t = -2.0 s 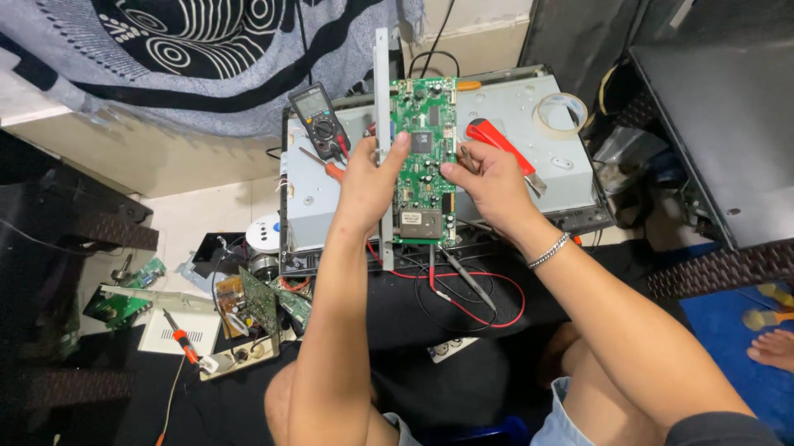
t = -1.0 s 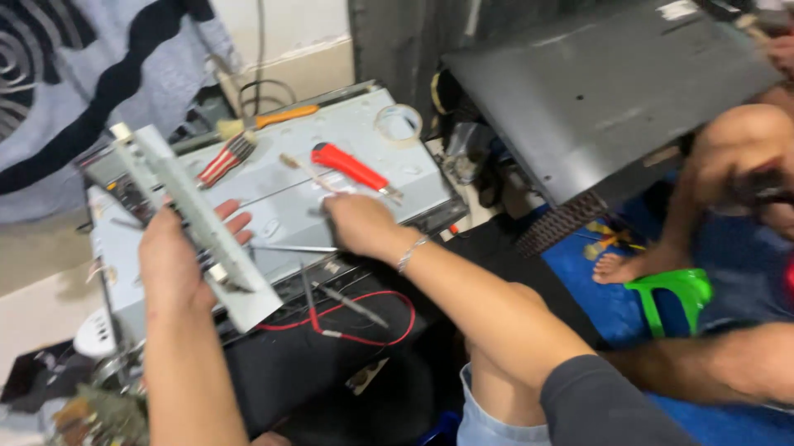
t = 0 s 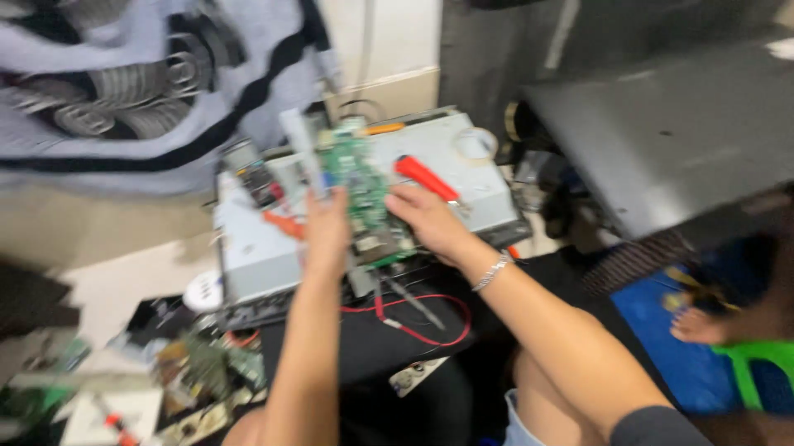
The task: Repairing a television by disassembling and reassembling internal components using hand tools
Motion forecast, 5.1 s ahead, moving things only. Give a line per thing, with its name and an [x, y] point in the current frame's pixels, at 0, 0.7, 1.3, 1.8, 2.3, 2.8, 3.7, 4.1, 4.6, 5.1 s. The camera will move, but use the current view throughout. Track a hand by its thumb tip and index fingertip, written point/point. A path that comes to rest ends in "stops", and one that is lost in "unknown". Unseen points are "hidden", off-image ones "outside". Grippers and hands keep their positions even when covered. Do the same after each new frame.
green circuit board with metal bracket: [354, 198] [250, 198] [266, 193] [257, 192] [262, 202] [271, 205] [282, 207] [307, 192] [305, 193] [333, 206]
pink and white toothbrush: [389, 186] [389, 186] [389, 186] [389, 186] [389, 186] [389, 186] [389, 186] [386, 180] [326, 200] [325, 163]
left hand: [343, 187]/[315, 189] [203, 197]/[244, 173] [218, 192]/[258, 171] [214, 189]/[253, 172] [230, 183]/[269, 168] [242, 189]/[278, 172] [252, 196]/[299, 172] [291, 176]/[329, 165] [244, 172]/[319, 171] [295, 176]/[339, 180]
right hand: [385, 198]/[380, 193] [450, 174]/[468, 131] [413, 206]/[392, 201] [411, 201]/[414, 193] [549, 387]/[539, 366] outside [474, 307]/[499, 302] [411, 205]/[418, 202] [369, 232]/[349, 206] [368, 220]/[349, 195]

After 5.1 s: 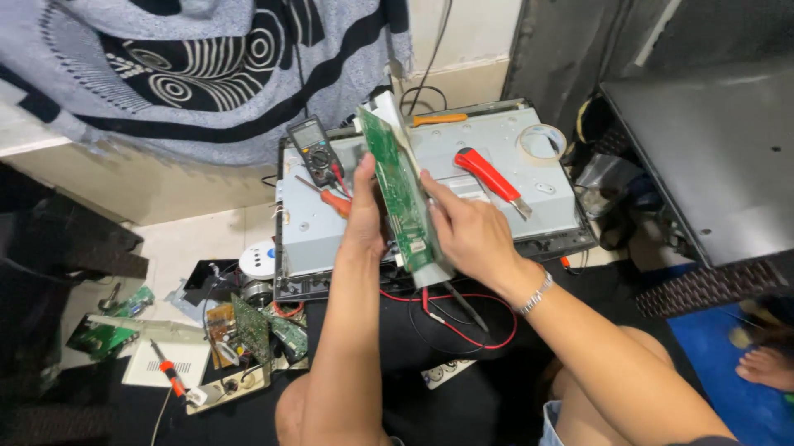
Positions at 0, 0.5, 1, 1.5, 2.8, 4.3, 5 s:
green circuit board with metal bracket: [399, 192] [417, 181] [453, 180] [449, 184] [448, 202] [403, 185] [400, 184]
pink and white toothbrush: [409, 149] [456, 127] [485, 126] [489, 128] [492, 126] [424, 185] [433, 176]
left hand: [368, 157]/[408, 166] [427, 154]/[415, 157] [413, 150]/[414, 148] [414, 156]/[416, 151] [425, 149]/[430, 150] [364, 144]/[367, 156] [364, 146]/[366, 159]
right hand: [438, 211]/[421, 182] [470, 173]/[459, 157] [451, 169]/[459, 157] [454, 176]/[457, 161] [450, 168]/[459, 184] [454, 216]/[430, 193] [466, 204]/[446, 190]

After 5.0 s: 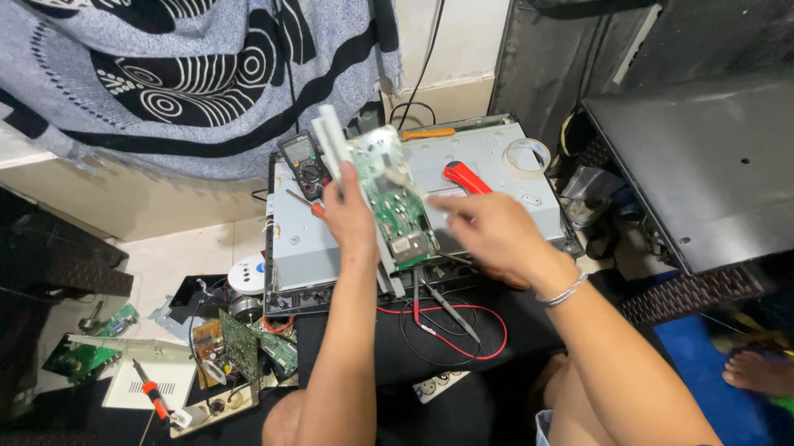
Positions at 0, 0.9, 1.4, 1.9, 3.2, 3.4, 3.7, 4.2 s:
green circuit board with metal bracket: [387, 201] [384, 206] [422, 208] [437, 212] stops
pink and white toothbrush: [419, 192] [448, 217] stops
red utility knife: [468, 180] [473, 181] [570, 152] [507, 185] stops
left hand: [351, 165]/[354, 177] [342, 164]/[351, 179] [397, 167]/[399, 191] [417, 171]/[412, 193] [428, 173]/[403, 184] [428, 173]/[407, 185] stops
right hand: [452, 219]/[433, 205] [486, 202]/[499, 194] [541, 131]/[505, 131] [449, 165]/[449, 153] stops

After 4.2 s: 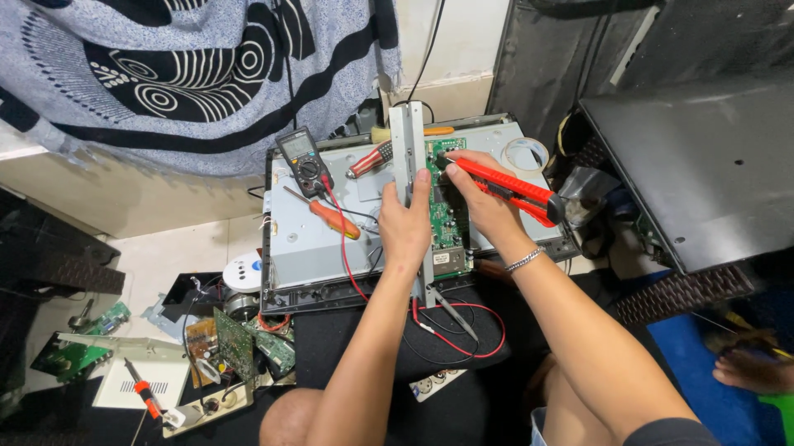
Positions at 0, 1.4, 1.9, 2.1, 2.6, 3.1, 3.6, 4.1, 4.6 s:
green circuit board with metal bracket: [440, 208] [395, 191] [375, 198] [373, 205] [404, 198] [406, 200] [370, 192] [326, 194] [360, 188]
red utility knife: [506, 186] [577, 168] [544, 132] [574, 142] [502, 175] [531, 175] [484, 145] [481, 173] [485, 173]
metal tweezers: [467, 185] [467, 185] [467, 185] [467, 185] [467, 185] [467, 185] [467, 185] [467, 185] [450, 196]
left hand: [428, 167]/[408, 183] [365, 160]/[382, 173] [365, 177]/[402, 171] [359, 169]/[402, 167] [383, 163]/[415, 170] [383, 170]/[419, 170] [318, 172]/[355, 161] [288, 195]/[326, 171] [318, 189]/[348, 169]
right hand: [445, 164]/[446, 152] [536, 131]/[543, 108] [528, 127]/[489, 157] [526, 124]/[505, 127] [439, 173]/[439, 161] [471, 157]/[468, 150] [476, 177]/[479, 179] [487, 196]/[499, 183] [474, 187]/[481, 183]

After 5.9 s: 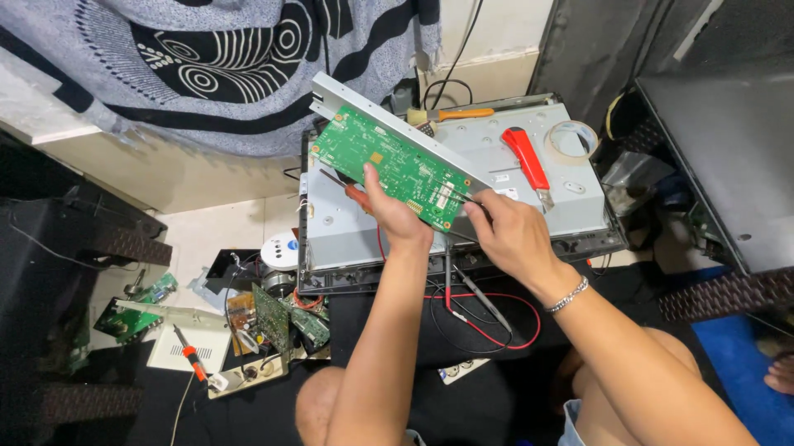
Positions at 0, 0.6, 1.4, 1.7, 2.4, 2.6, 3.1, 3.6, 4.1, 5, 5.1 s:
green circuit board with metal bracket: [395, 161] [393, 165] [395, 162] [391, 161] [390, 163] [394, 165] [395, 165] [388, 167] [383, 165] [418, 213] [418, 214]
left hand: [370, 180]/[363, 174] [370, 166]/[374, 152] [368, 186]/[366, 177] [361, 183]/[367, 172] [372, 165]/[387, 145] [372, 160]/[386, 141] [370, 164]/[385, 144] [360, 170]/[373, 154] [360, 174]/[347, 193] [347, 213]/[368, 204] [348, 210]/[368, 204]
right hand: [470, 207]/[474, 203] [463, 204]/[472, 218] [457, 211]/[464, 213] [458, 209]/[470, 222] [467, 205]/[471, 216] [469, 208]/[476, 213] [466, 204]/[476, 212] [462, 205]/[472, 212] [459, 208]/[472, 216] [512, 185]/[513, 191] [514, 192]/[517, 191]

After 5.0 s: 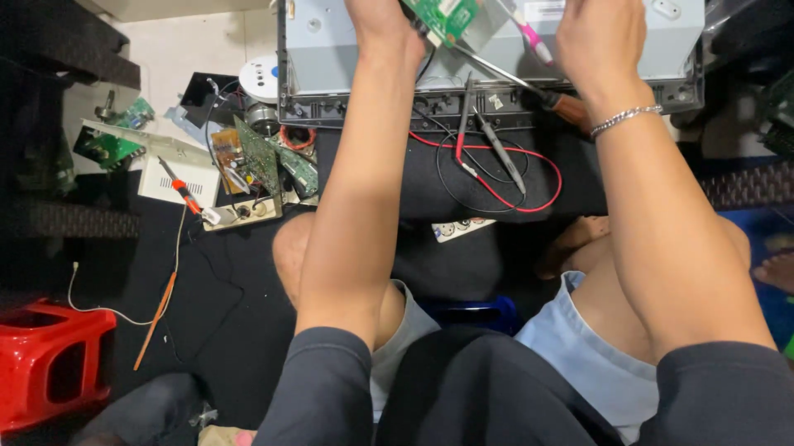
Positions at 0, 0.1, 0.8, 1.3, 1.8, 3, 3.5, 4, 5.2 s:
green circuit board with metal bracket: [444, 15] [445, 15] outside outside outside outside outside outside outside
pink and white toothbrush: [521, 25] [521, 25] [521, 25] [521, 25] [521, 25] outside outside stops
left hand: outside outside outside outside outside outside outside/[505, 25] [481, 51]/[460, 23] [422, 39]/outside
right hand: outside/[584, 5] [583, 8]/[587, 9] outside outside [541, 36]/[546, 12] outside [578, 15]/outside outside [564, 16]/outside

